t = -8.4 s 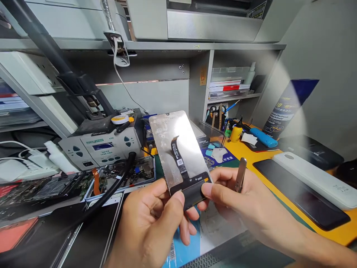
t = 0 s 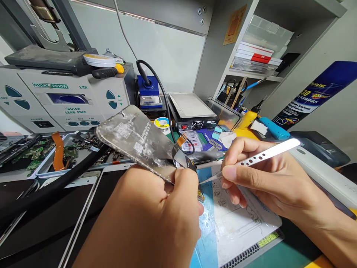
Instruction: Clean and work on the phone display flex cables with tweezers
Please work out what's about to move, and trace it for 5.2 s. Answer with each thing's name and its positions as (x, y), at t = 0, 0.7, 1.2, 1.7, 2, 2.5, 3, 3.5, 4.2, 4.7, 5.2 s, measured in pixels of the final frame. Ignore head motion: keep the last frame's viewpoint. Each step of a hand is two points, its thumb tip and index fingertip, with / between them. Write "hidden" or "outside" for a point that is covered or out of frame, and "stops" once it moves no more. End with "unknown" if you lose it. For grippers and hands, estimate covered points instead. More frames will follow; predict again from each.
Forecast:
phone display panel with flex cable: hidden hidden (146, 148) (148, 136) (158, 144) (170, 152) (178, 153) (179, 154) (183, 120) (194, 114) (212, 120)
metal tweezers: (249, 161) (249, 160) (250, 161) (268, 146) (292, 147) (301, 150) (294, 154) (265, 164) (265, 155) (270, 138) (279, 142)
right hand: (228, 177)/(237, 175) (224, 174)/(235, 175) (225, 174)/(237, 176) (253, 143)/(261, 153) (278, 139)/(287, 159) (280, 142)/(283, 164) (268, 147)/(270, 170) (247, 160)/(255, 179) (248, 147)/(246, 165) (250, 135)/(251, 161) (242, 174)/(245, 179)

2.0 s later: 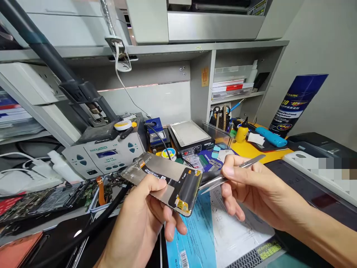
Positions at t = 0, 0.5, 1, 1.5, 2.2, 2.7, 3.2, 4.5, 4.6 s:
phone display panel with flex cable: (162, 181) (170, 184) (174, 184) (172, 186) (174, 163) (179, 158) (192, 159) (191, 163) (191, 163)
metal tweezers: (233, 173) (237, 174) (234, 177) (222, 185) (225, 178) (229, 165) (233, 167) stops
left hand: (164, 180)/(166, 204) (166, 182)/(166, 203) (176, 183)/(188, 202) (183, 193)/(184, 204) (189, 194)/(191, 193) (191, 188)/(191, 189) (197, 192)/(196, 200) (192, 192)/(204, 207) (191, 193)/(202, 209)
right hand: (223, 170)/(234, 180) (223, 172)/(232, 183) (218, 175)/(226, 189) (209, 184)/(221, 195) (212, 175)/(218, 186) (217, 164)/(220, 182) (211, 193)/(221, 195) (213, 194)/(227, 198) (213, 193)/(226, 198)

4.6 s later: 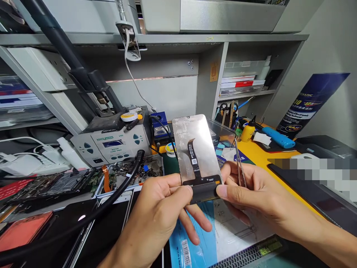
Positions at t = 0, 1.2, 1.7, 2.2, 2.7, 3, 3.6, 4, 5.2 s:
phone display panel with flex cable: (196, 157) (195, 154) (209, 163) (204, 160) (204, 164) (203, 165) (202, 164) (202, 163) (192, 157)
metal tweezers: (240, 165) (237, 165) (251, 166) (263, 174) (257, 162) (253, 155) (248, 156) (248, 156) (250, 170)
left hand: (195, 186)/(206, 201) (187, 165)/(198, 179) (206, 177)/(210, 193) (199, 174)/(207, 191) (197, 171)/(206, 187) (196, 170)/(204, 192) (193, 171)/(202, 191) (194, 169)/(203, 187) (184, 164)/(197, 179)
right hand: (218, 187)/(231, 193) (215, 184)/(222, 183) (216, 176)/(209, 170) (220, 187)/(218, 185) (222, 173)/(220, 178) (228, 163)/(230, 172) (227, 165)/(226, 177) (228, 163)/(223, 176) (230, 165)/(236, 187)

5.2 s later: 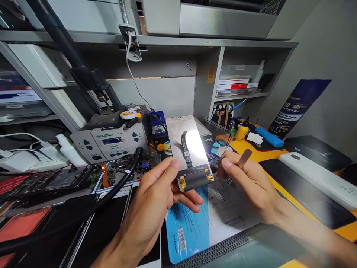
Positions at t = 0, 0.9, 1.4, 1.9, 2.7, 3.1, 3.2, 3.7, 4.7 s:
phone display panel with flex cable: (189, 153) (184, 146) (184, 146) (186, 147) (185, 147) (185, 147) (185, 147) (185, 147) (187, 148)
metal tweezers: (240, 165) (255, 154) (255, 154) (255, 154) (252, 155) (252, 155) (253, 155) stops
left hand: (181, 159)/(193, 172) (177, 161)/(189, 177) (178, 161)/(191, 177) (180, 150)/(189, 167) (177, 162)/(189, 179) (178, 161)/(189, 177) (178, 160)/(189, 177) (177, 161)/(190, 178) (183, 151)/(191, 168)
right hand: (222, 160)/(228, 180) (239, 149)/(239, 165) (237, 150)/(237, 165) (238, 150)/(238, 165) (237, 150)/(234, 163) (238, 150)/(236, 164) stops

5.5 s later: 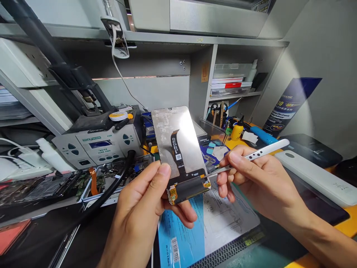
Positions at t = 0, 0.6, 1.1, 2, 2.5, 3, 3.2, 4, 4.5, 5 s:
phone display panel with flex cable: (180, 153) (179, 154) (179, 155) (187, 161) (189, 157) (183, 160) (175, 156) (170, 154) stops
metal tweezers: (249, 158) (246, 159) (252, 152) (256, 171) (258, 172) (258, 182) (281, 192) (270, 212) (266, 210) (265, 212)
left hand: (171, 167)/(187, 194) (169, 165)/(184, 188) (167, 160)/(179, 177) (196, 187)/(204, 191) (203, 196)/(208, 187) (197, 185)/(209, 212) (189, 182)/(203, 204) (187, 177)/(201, 176) (186, 174)/(195, 166) (186, 173)/(194, 167)
right hand: (230, 154)/(228, 167) (227, 158)/(224, 171) (236, 149)/(230, 150) (212, 168)/(211, 176) (214, 168)/(212, 175) (211, 170)/(209, 181) (230, 166)/(223, 163) (224, 193)/(229, 193) (218, 192)/(219, 190) (223, 197)/(221, 196)

